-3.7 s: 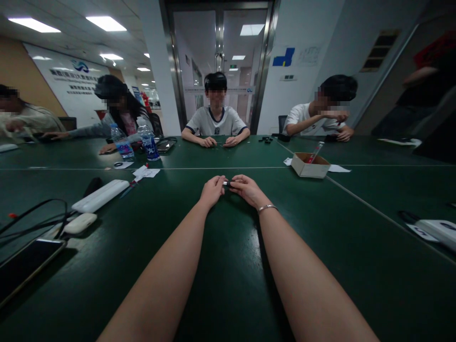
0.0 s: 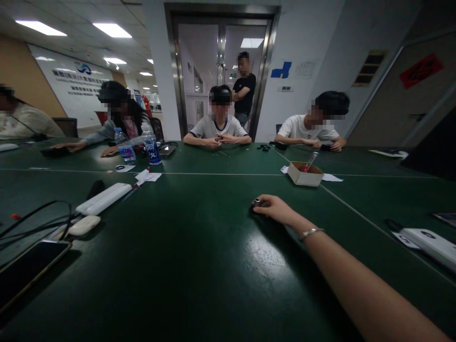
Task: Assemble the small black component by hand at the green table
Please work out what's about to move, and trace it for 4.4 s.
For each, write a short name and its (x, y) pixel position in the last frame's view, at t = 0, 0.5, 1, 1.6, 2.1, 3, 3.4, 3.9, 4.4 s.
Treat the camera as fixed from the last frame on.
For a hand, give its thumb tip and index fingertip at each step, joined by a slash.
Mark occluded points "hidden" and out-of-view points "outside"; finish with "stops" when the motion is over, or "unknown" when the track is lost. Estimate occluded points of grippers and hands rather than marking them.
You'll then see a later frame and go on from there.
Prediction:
small black component with silver tip: (256, 204) (232, 190) (231, 189) (233, 189) (231, 189) (231, 186) (227, 186) (225, 187) (229, 188)
right hand: (253, 209)/(254, 205) (227, 195)/(227, 191) (227, 193)/(227, 188) (229, 191)/(228, 187) (231, 189)/(230, 184) (233, 186)/(233, 183) (227, 186)/(230, 183) (224, 189)/(228, 183) (229, 185)/(232, 186)

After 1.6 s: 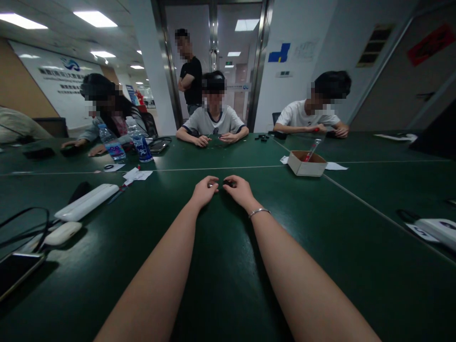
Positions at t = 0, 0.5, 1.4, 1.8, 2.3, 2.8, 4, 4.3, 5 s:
small black component with silver tip: (229, 184) (226, 184) (226, 181) (222, 182) (219, 182) (224, 183) stops
left hand: (216, 186)/(219, 181) (223, 185)/(217, 177) (223, 185)/(220, 182) (219, 177)/(218, 184) (216, 175)/(215, 188) (221, 182)/(220, 178) (218, 179)/(219, 183) stops

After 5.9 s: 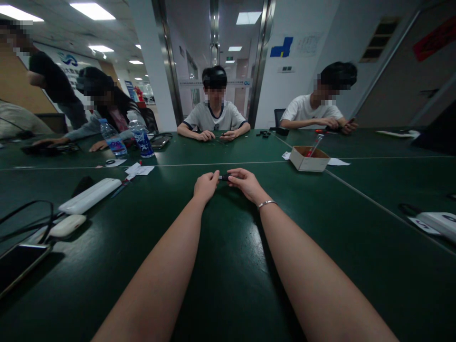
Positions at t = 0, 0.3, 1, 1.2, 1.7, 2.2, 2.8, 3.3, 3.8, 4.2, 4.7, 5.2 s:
left hand: (218, 171)/(218, 184) (217, 169)/(217, 185) (222, 174)/(222, 175) (221, 172)/(221, 177) (221, 169)/(219, 181) (219, 168)/(217, 183) (221, 170)/(219, 181) (223, 178)/(222, 173) stops

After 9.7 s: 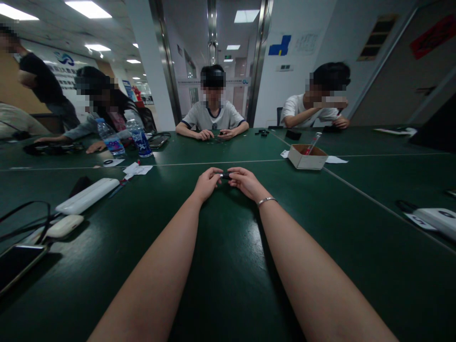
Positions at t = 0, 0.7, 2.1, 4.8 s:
left hand: (219, 175)/(223, 172) (220, 172)/(221, 175) (225, 176)/(222, 176) (228, 183)/(224, 178)
right hand: (227, 176)/(228, 171) (228, 176)/(229, 171) (222, 185)/(223, 179) unknown

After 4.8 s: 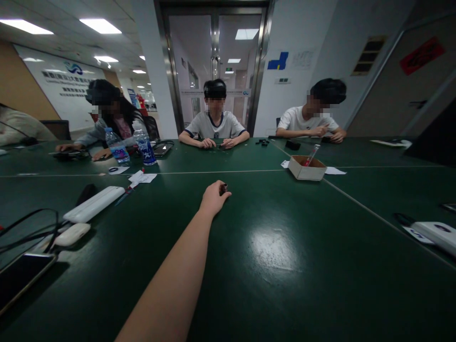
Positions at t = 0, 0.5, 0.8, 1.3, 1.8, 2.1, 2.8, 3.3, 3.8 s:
left hand: (231, 193)/(227, 188) (230, 193)/(227, 188) (227, 186)/(224, 180) (227, 188)/(225, 182) (223, 185)/(222, 183) (225, 183)/(222, 185) (222, 181)/(220, 187) stops

